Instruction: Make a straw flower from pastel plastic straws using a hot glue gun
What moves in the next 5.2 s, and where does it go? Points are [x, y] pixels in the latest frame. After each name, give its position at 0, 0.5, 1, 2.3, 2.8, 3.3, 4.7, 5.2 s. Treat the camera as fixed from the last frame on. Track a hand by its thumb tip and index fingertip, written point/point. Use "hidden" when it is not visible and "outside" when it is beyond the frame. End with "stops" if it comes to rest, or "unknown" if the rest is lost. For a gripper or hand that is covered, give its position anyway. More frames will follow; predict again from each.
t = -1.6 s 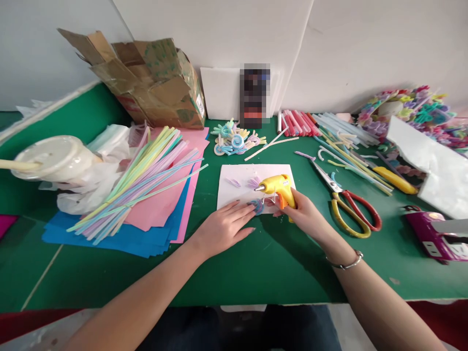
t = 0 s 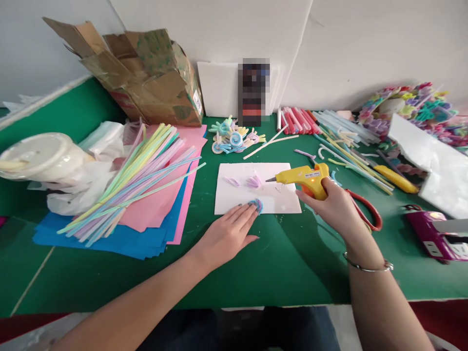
yellow hot glue gun: [305, 177] [297, 188] stops
right hand: [296, 193]/[314, 196] [290, 202]/[308, 203] [290, 202]/[308, 205] [294, 203]/[309, 209] [294, 200]/[313, 208] [294, 198]/[314, 207] [295, 201]/[315, 209] [289, 208]/[310, 207]

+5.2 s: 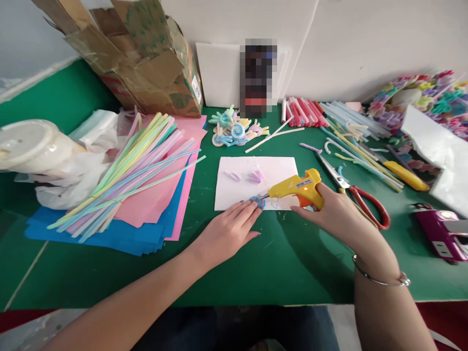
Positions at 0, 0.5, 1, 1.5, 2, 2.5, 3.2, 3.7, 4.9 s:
yellow hot glue gun: [299, 186] [298, 186] [299, 186] [299, 186] [302, 185] [304, 184] [310, 183] [307, 181] [305, 183]
right hand: [293, 205]/[315, 204] [302, 202]/[317, 206] [302, 202]/[318, 207] [303, 202]/[317, 207] [304, 202]/[320, 207] [299, 203]/[319, 203] [296, 196]/[317, 195] [307, 197]/[327, 203] [306, 202]/[325, 205]

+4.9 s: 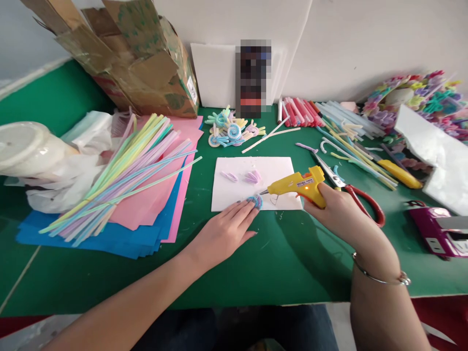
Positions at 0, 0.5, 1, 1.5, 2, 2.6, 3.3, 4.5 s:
right hand: [303, 202]/[322, 205] [300, 204]/[316, 208] [301, 204]/[316, 208] [302, 202]/[320, 207] [302, 201]/[319, 207] [298, 202]/[319, 204] [296, 202]/[316, 207] [286, 204]/[313, 204]

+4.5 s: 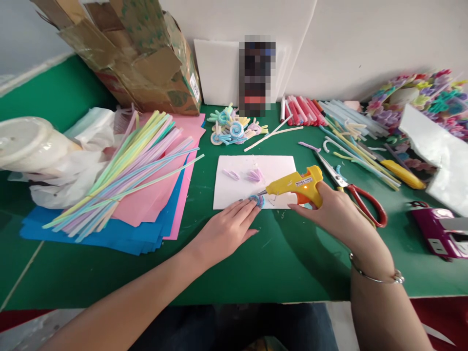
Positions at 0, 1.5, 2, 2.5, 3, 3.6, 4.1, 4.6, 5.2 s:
yellow hot glue gun: [300, 183] [299, 186] [304, 184] [331, 164] [324, 164] [340, 170] [344, 174] stops
small folded purple straw piece: [233, 175] [233, 175] [233, 175] [233, 175] [233, 175] [233, 175] [233, 175] [238, 160] [270, 190]
left hand: [258, 229]/[259, 209] [257, 229]/[260, 209] [257, 229]/[261, 209] [256, 228]/[262, 209] [257, 226]/[259, 209] [238, 204]/[246, 193] [224, 193]/[230, 174] [238, 204]/[243, 197] [250, 208]/[258, 206]
right hand: [288, 203]/[315, 203] [299, 199]/[319, 207] [305, 201]/[321, 206] [324, 168]/[329, 180] [328, 166]/[327, 184] [346, 173]/[349, 178] [247, 174]/[243, 174] [240, 166]/[234, 163] [268, 182]/[274, 189]

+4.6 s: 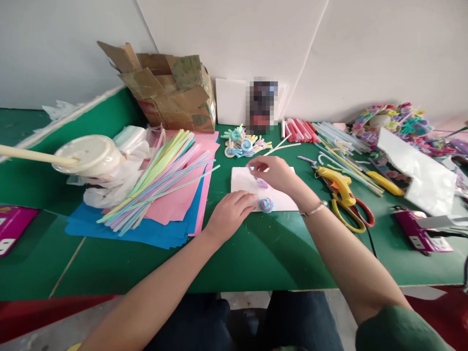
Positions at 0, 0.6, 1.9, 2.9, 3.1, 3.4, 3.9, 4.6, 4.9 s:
small folded purple straw piece: [253, 169] [279, 193] [275, 191] stops
left hand: [253, 204]/[257, 199] [263, 208]/[269, 207] stops
right hand: [254, 173]/[248, 171] [277, 187]/[282, 193] [274, 186]/[276, 194] [274, 189]/[275, 190] [276, 189]/[277, 188] [274, 195]/[276, 195] [278, 193]/[276, 196] [278, 193]/[277, 196] [278, 200]/[276, 204]

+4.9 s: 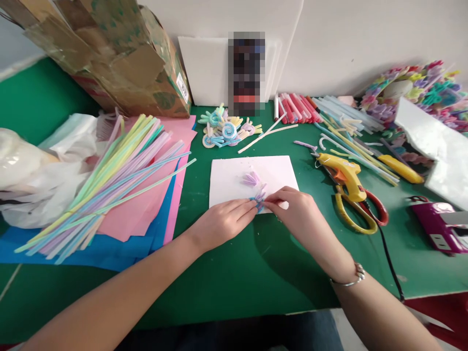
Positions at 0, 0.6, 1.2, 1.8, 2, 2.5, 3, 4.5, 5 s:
right hand: [267, 202]/[265, 207] [265, 203]/[261, 210] [263, 203]/[258, 206] [262, 205]/[258, 207] [262, 205]/[258, 208] [263, 204]/[257, 207] [262, 204]/[254, 203] [264, 205]/[255, 210] [263, 205]/[255, 208]

